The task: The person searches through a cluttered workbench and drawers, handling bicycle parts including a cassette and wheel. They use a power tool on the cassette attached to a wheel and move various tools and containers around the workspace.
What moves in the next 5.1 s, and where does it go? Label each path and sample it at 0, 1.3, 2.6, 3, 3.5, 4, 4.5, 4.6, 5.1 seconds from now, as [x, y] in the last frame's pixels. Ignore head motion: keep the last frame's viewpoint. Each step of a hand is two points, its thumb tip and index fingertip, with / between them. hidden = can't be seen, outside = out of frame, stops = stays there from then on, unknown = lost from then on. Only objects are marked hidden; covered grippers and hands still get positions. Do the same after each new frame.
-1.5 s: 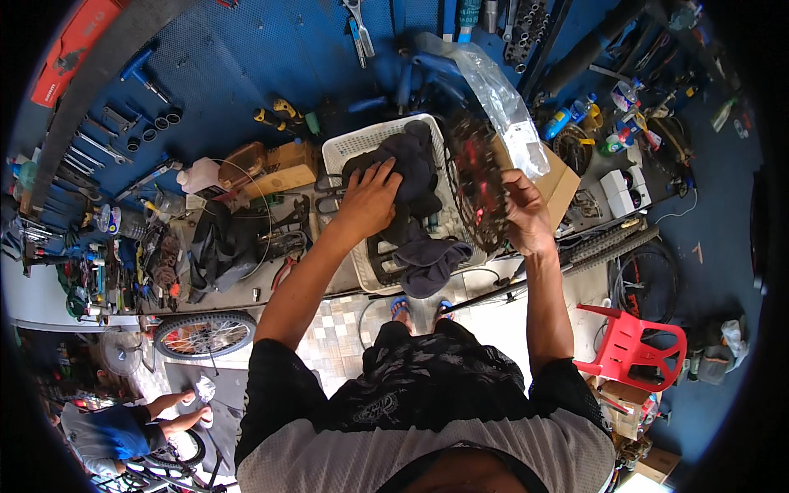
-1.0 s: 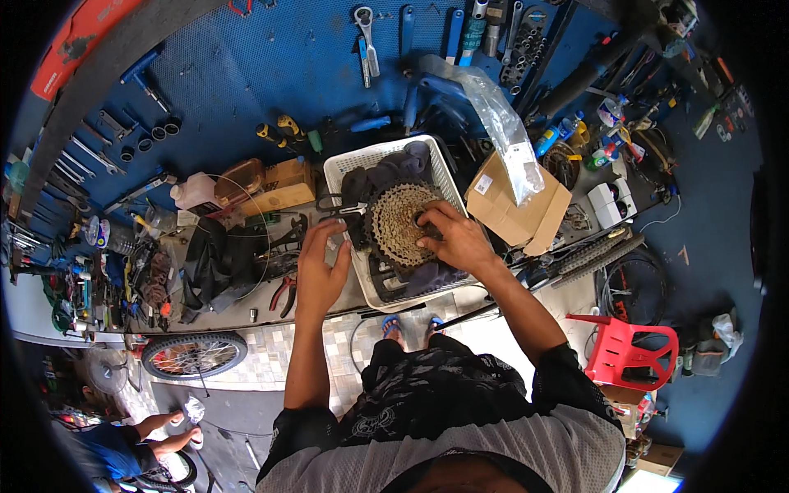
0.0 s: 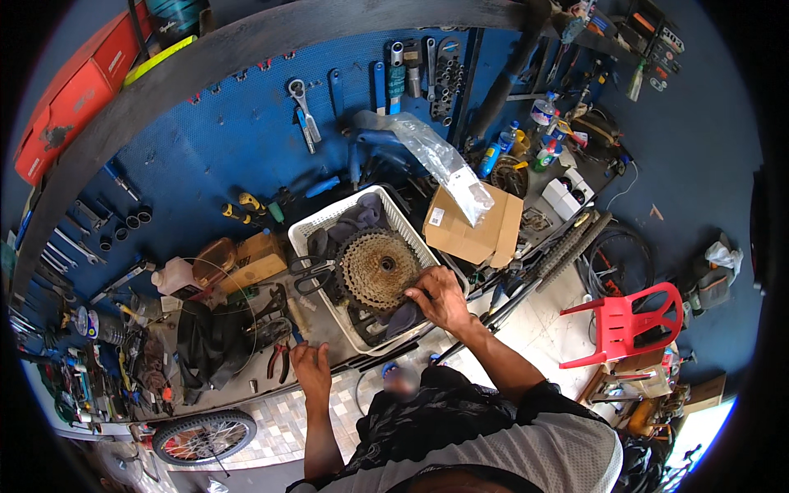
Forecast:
clear plastic bag: [438, 158] [368, 184] [401, 232] stops
left hand: [326, 347]/[319, 355] [316, 348]/[294, 344] [299, 349]/[265, 341] [299, 351]/[262, 346] [304, 350]/[272, 341] [310, 353]/[287, 342] [326, 333]/[308, 337] [323, 336]/[308, 339] [346, 440]/[341, 443]
right hand: [408, 294]/[418, 288] [387, 209]/[381, 178] [513, 169]/[532, 141] [540, 166]/[561, 145] [536, 210]/[542, 216] [480, 345]/[501, 339] [433, 346]/[431, 344] [417, 360]/[418, 357] [334, 460]/[341, 450]

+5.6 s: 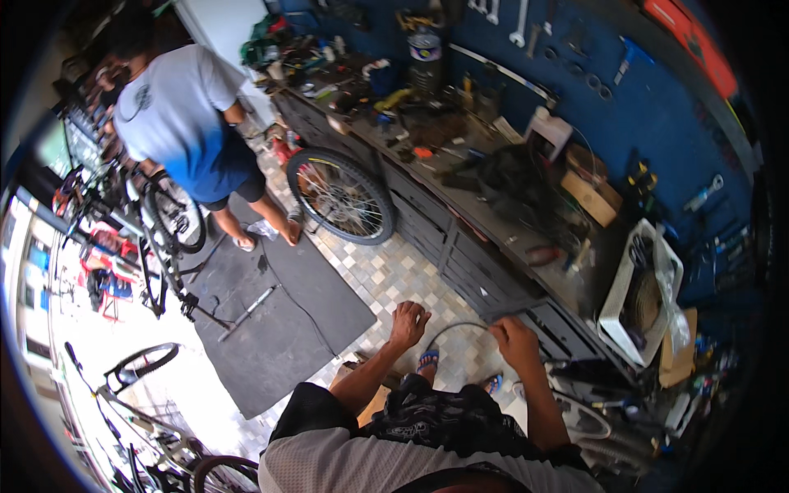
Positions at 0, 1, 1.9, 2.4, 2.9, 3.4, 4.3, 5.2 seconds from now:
black drawer full of hand tools: [549, 330] [549, 328] [550, 335] [532, 358] [522, 360] stops
long blue and black tool: hidden hidden hidden [555, 366] [555, 366] [555, 366] [555, 366] [531, 346]
left hand: [428, 314]/[422, 315] [471, 379]/[482, 378] [470, 392]/[472, 389] [501, 380]/[495, 382] [481, 391]/[481, 390] [473, 385]/[473, 384] [477, 384]/[479, 381] [478, 372]/[486, 368]
right hand: [491, 327]/[498, 328] [564, 338]/[557, 336] [529, 360]/[533, 357] [500, 394]/[506, 389] [490, 397]/[493, 396] [482, 394]/[486, 389] [527, 426]/[537, 419] [493, 358]/[519, 358]

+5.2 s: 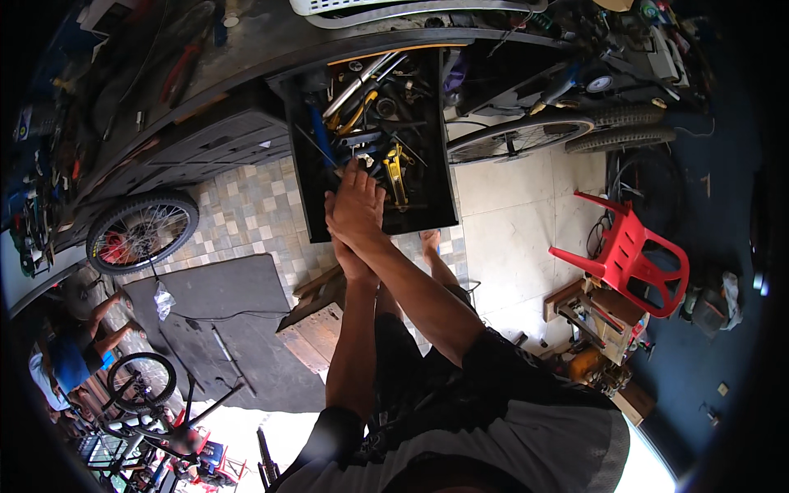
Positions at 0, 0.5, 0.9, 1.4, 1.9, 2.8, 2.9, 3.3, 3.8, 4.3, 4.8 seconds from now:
long blue and black tool: [325, 145] [314, 159] [318, 170] stops
long steel bar: [355, 86] [355, 86] [355, 86] [355, 86] [355, 86] [355, 86] [355, 86] [364, 98] [336, 113] stops
left hand: [331, 225]/[346, 202] [315, 244]/[356, 216] [314, 232]/[350, 208] [320, 232]/[355, 210] [322, 231]/[360, 208] [324, 232]/[357, 210] [324, 232]/[356, 210] [322, 230]/[355, 209] [327, 230]/[350, 204] [354, 225]/[368, 211] [355, 229]/[368, 215]
right hand: [326, 195]/[358, 158] [298, 190]/[317, 174] [363, 180]/[358, 153] [374, 168]/[380, 156] [366, 222]/[372, 205] [352, 199]/[365, 185] [357, 164]/[369, 151] [345, 141]/[388, 104] [312, 216]/[332, 191] [381, 75]/[382, 54] [376, 76]/[363, 47]

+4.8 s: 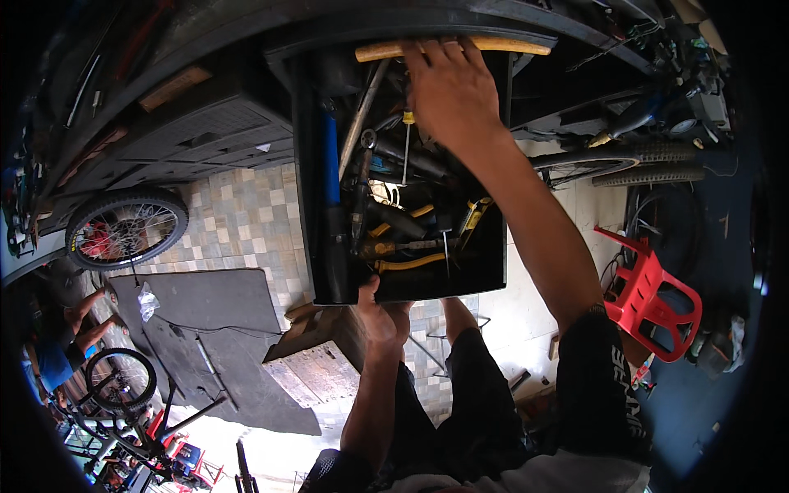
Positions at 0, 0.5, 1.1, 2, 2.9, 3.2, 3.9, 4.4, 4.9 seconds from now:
rubber mallet with wooden handle: [419, 48] [410, 136] [423, 230] [350, 129] [345, 139] stops
small dark metal socket tool: hidden hidden hidden hidden hidden hidden [419, 81] [444, 112] [440, 97]
right hand: [417, 78]/[404, 37] [430, 176]/[432, 137] [439, 269]/[439, 213] [332, 136]/[364, 91] [311, 233]/[358, 164] [349, 247]/[362, 210] [420, 100]/[424, 62] [429, 124]/[438, 86] [447, 109]/[436, 78]

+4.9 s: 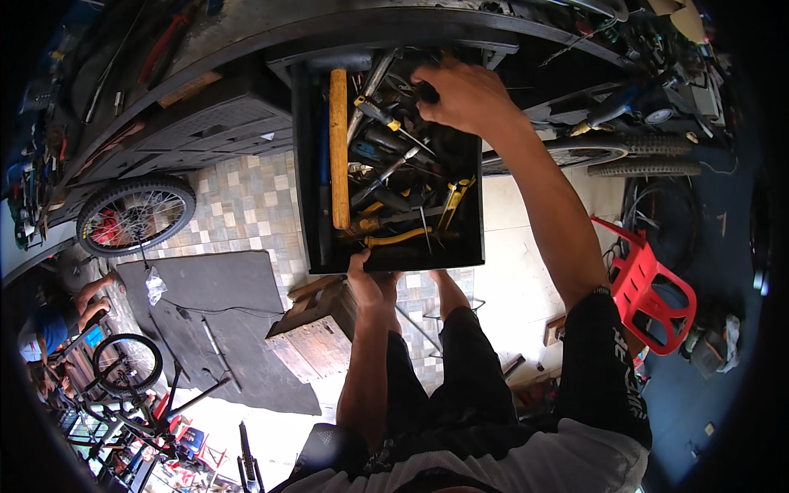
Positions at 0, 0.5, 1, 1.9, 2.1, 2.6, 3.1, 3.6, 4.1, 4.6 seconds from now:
black drawer full of hand tools: [390, 163] [391, 163] [387, 163] [387, 165] [390, 161] [388, 163] [394, 162] [390, 167] [391, 163] [394, 106]
yellow and black utility knife: [452, 202] [452, 202] [452, 202] [452, 202] [452, 202] [452, 202] [450, 217] [445, 85] [424, 88] hidden
left hand: [362, 251]/[377, 238] [363, 250]/[379, 235] [362, 252]/[376, 235] [360, 253]/[374, 235] [362, 253]/[377, 235] [358, 256]/[377, 237] [360, 249]/[378, 237] [353, 251]/[372, 231] [355, 248]/[382, 233] [368, 145]/[381, 135]
right hand: [431, 102]/[422, 74] [450, 152]/[450, 142] [450, 90]/[432, 63] [429, 133]/[410, 106] [424, 158]/[406, 125] [412, 120]/[409, 116] [454, 199]/[442, 169] [467, 86]/[465, 65] [506, 204]/[531, 179] [468, 142]/[470, 135]

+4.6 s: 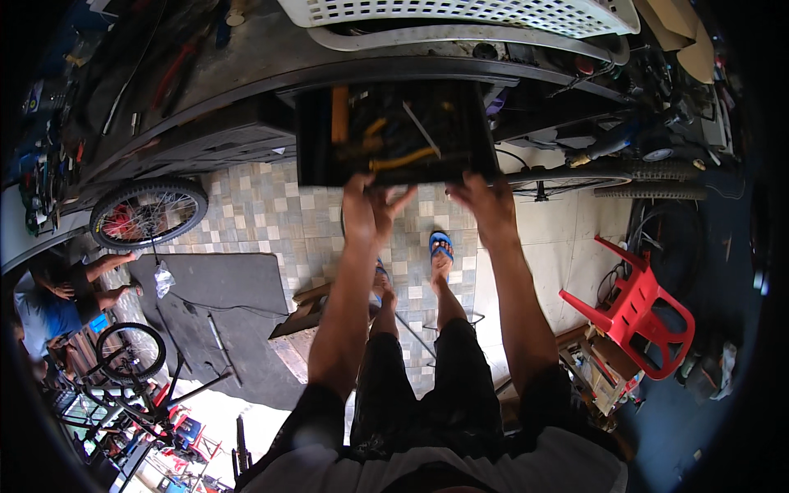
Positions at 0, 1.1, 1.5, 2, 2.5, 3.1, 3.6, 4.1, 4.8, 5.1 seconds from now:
black drawer full of hand tools: [394, 133] [392, 101] stops
black drawer with locking pliers and white roll: hidden [389, 152] [395, 147] [399, 192] [398, 193] [398, 189] [399, 144] [372, 153] hidden hidden
black drawer with funnel: hidden [385, 134] [385, 134] [385, 134] [385, 134] [385, 134] [385, 134] [381, 135] [389, 189] [381, 193]
left hand: [369, 171]/[382, 160] [393, 140]/[391, 138] [400, 161]/[399, 163] [401, 253]/[399, 248] [401, 255]/[396, 244] [413, 256]/[405, 245] [404, 185]/[391, 156] [388, 131]/[396, 130] [401, 261]/[400, 245] [408, 255]/[404, 243]
right hand: [466, 170]/[469, 160] [438, 251]/[437, 236] [473, 239]/[481, 211] [538, 196]/[533, 166] [534, 190]/[532, 159] [440, 234]/[441, 196] [448, 233]/[464, 192] [437, 237]/[456, 194] [452, 249]/[466, 229] [441, 235]/[452, 210]

